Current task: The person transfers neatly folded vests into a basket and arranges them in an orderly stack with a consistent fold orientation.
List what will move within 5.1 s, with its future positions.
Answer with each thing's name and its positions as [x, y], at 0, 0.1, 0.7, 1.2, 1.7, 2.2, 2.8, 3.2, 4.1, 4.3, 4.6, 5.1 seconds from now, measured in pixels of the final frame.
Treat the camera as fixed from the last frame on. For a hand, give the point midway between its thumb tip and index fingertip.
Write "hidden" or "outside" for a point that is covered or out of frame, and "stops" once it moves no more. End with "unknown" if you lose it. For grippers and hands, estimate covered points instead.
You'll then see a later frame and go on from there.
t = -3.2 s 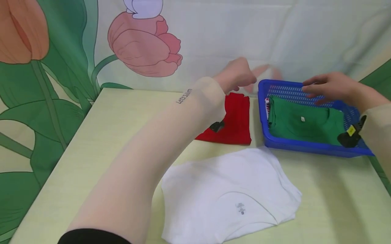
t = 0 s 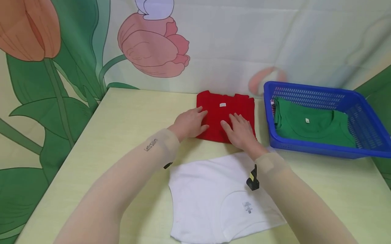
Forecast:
red folded vest: [222, 119] [222, 118] [220, 118] [207, 117] [197, 116] [195, 116] [194, 115] [194, 115] [196, 116] [197, 117] stops
right hand: [219, 120] [221, 121] [224, 122] [213, 123] [207, 124] [216, 109] [229, 109] [227, 112] [223, 113] stops

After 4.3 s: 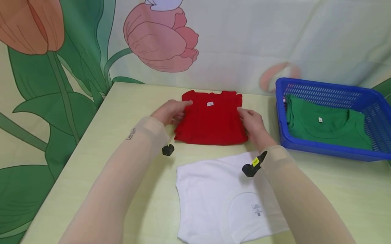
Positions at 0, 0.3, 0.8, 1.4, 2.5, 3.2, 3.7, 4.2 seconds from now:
red folded vest: [211, 119] [211, 119] [212, 119] [212, 120] [213, 122] [212, 119] [212, 114] [219, 112]
left hand: [184, 108] [185, 106] [186, 108] [188, 110] [189, 114] [189, 108] [190, 101] [194, 98]
right hand: [231, 110] [229, 110] [230, 109] [226, 113] [228, 115] [225, 109] [225, 104] [231, 101]

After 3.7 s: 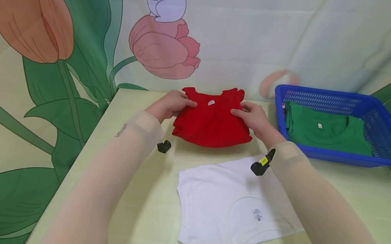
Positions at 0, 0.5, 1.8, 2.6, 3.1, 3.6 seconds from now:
red folded vest: [213, 119] [219, 117] [254, 103] [279, 106] [291, 108] [305, 110]
left hand: [191, 106] [195, 103] [222, 87] [244, 91] [256, 93] [267, 93]
right hand: [226, 109] [232, 106] [267, 95] [291, 100] [302, 102] [313, 104]

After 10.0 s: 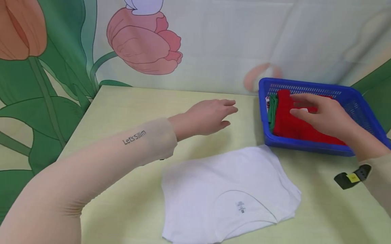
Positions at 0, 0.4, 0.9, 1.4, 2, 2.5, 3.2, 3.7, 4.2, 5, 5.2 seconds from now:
white folded vest: [228, 194] [228, 194] [228, 194] [228, 194] [227, 194] [228, 194] [214, 185] [208, 180] [208, 180] [206, 178] [203, 178]
left hand: [224, 118] [201, 129] [185, 152] [180, 174] [178, 184] [176, 185] [164, 172] [160, 166] [165, 174] [164, 164] [163, 157]
right hand: [276, 107] [261, 120] [245, 141] [236, 165] [240, 174] [241, 173] [231, 171] [225, 169] [223, 158] [225, 161] [225, 164]

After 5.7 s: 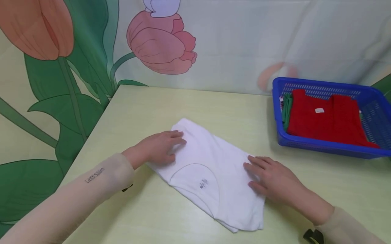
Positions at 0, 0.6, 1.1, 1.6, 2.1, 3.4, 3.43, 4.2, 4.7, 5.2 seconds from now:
white folded vest: [211, 174] [210, 174] [208, 171] [206, 168] [207, 166] [207, 165] [207, 165] [207, 162] [208, 158] [207, 158]
left hand: [177, 146] [176, 164] [179, 151] [184, 141] [189, 135] [206, 191] [206, 193] [199, 192] [186, 183] [205, 186]
right hand: [237, 168] [228, 162] [229, 169] [227, 177] [224, 182] [209, 141] [208, 141] [209, 143] [215, 145] [213, 131]

